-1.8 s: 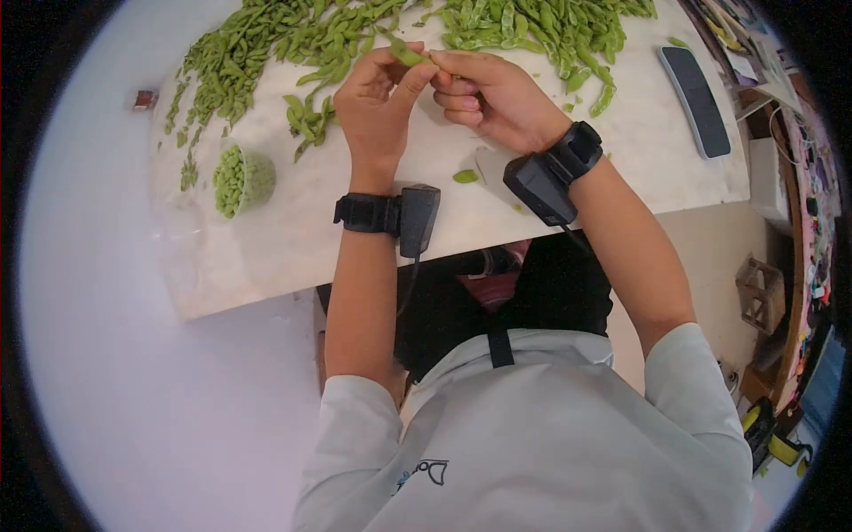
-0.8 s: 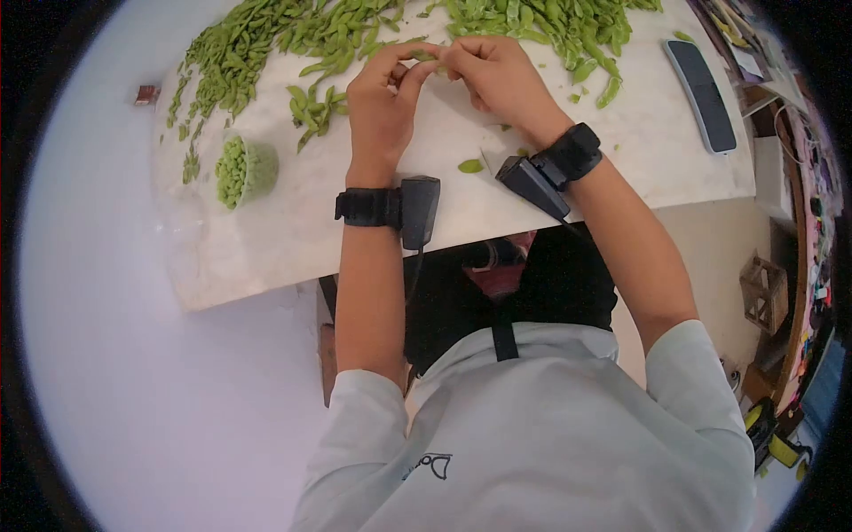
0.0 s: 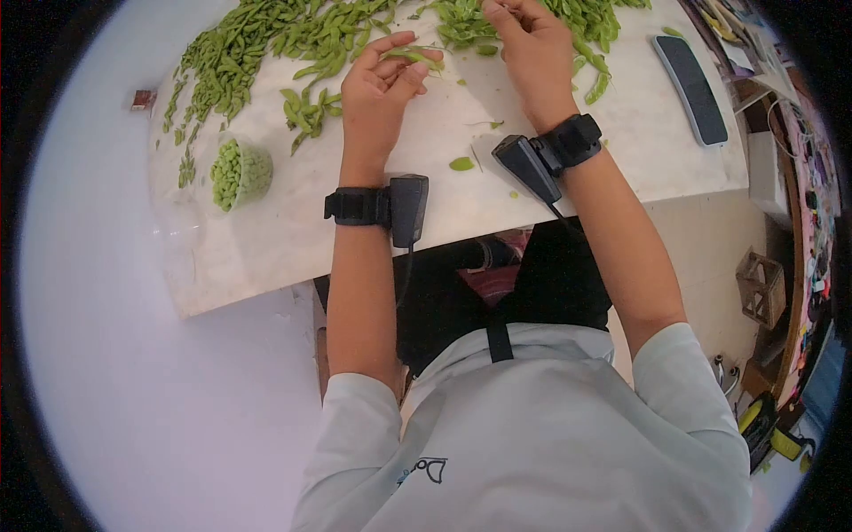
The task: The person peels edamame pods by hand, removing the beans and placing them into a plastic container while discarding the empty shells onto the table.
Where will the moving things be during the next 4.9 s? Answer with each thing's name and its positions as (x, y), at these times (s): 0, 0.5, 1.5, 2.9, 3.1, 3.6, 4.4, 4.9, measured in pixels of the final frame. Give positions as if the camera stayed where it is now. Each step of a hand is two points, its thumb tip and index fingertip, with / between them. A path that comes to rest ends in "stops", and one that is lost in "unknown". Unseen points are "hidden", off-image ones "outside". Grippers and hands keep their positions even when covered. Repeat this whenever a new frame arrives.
left hand: (426, 64)/(413, 39) (405, 55)/(389, 37) (404, 58)/(401, 41) (411, 64)/(414, 42) (410, 64)/(415, 43) (412, 66)/(418, 46) (407, 72)/(417, 54) (412, 72)/(400, 42)
right hand: outside/(485, 4) (506, 3)/(486, 0) (423, 65)/(427, 85) (421, 69)/(435, 89) (422, 69)/(438, 90) (427, 67)/(437, 91) (425, 74)/(440, 93) (423, 71)/(427, 63)

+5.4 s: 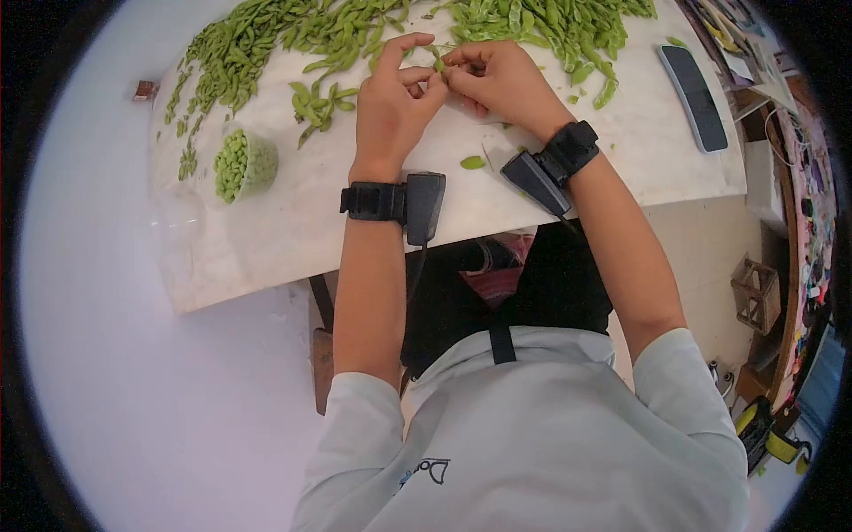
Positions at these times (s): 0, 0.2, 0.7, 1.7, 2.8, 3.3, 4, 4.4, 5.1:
left hand: (436, 80)/(425, 42) (437, 83)/(431, 45) (436, 77)/(426, 45) (443, 64)/(434, 46) (417, 56)/(412, 49) (384, 50)/(375, 44) (437, 67)/(430, 57) (444, 70)/(441, 53) (444, 72)/(434, 62)
right hand: (449, 75)/(446, 73) (450, 79)/(449, 76) (455, 74)/(452, 74) (451, 61)/(448, 73) (450, 54)/(445, 73) (442, 62)/(444, 82) (454, 53)/(456, 68) stops

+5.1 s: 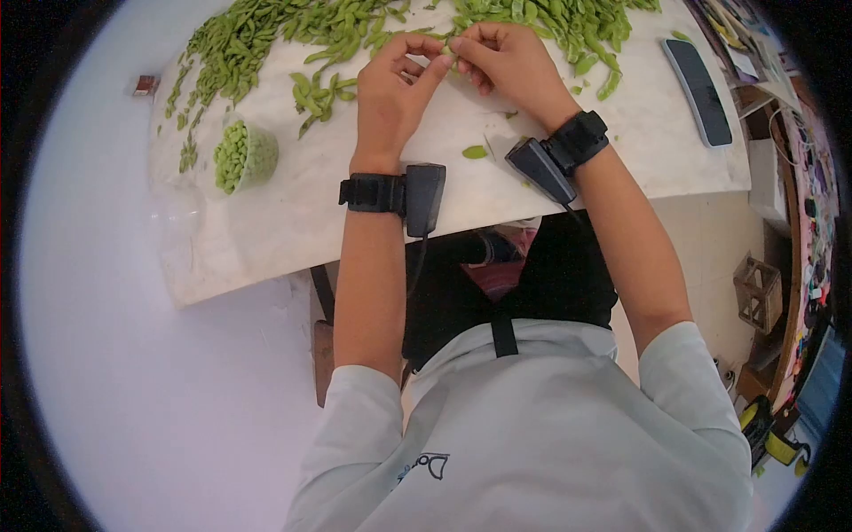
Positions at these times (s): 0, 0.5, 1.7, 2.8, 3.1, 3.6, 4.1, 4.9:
green edamame pod: (449, 53) (448, 58) (457, 59) (511, 30) (512, 33) (512, 35) (502, 43) (516, 39)
left hand: (446, 62)/(436, 52) (426, 55)/(424, 51) (453, 75)/(440, 68) (197, 136)/(204, 122) (222, 138)/(222, 132) (266, 90)/(269, 81) (400, 27)/(409, 23) (379, 33)/(393, 35)
right hand: (456, 44)/(459, 60) (455, 48)/(454, 61) (460, 46)/(464, 57) (499, 35)/(497, 25) (502, 41)/(503, 32) (502, 44)/(504, 37) (499, 54)/(500, 43) (500, 47)/(503, 39)

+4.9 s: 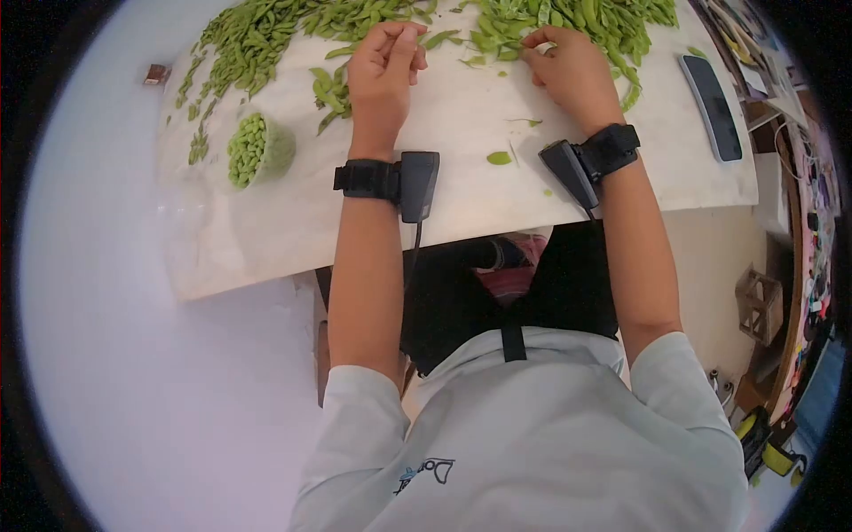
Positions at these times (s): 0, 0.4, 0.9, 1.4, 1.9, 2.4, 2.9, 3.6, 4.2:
green edamame pod: (543, 48) (476, 45) (488, 48) (486, 51) hidden hidden hidden hidden hidden
green edamame pod: hidden hidden hidden hidden hidden hidden hidden (360, 63) (462, 51)
left hand: (412, 31)/(424, 34) (458, 48)/(460, 46) (465, 57)/(462, 46) (475, 66)/(472, 47) (435, 37)/(430, 28) (354, 52)/(345, 36) (370, 59)/(363, 43) (379, 53)/(369, 48) (450, 60)/(438, 33)
right hand: (528, 54)/(529, 47) (485, 49)/(486, 55) (476, 59)/(476, 45) (495, 35)/(490, 42) (567, 3)/outside (506, 40)/(489, 34) (498, 50)/(483, 48) (499, 53)/(482, 49) (483, 54)/(479, 51)

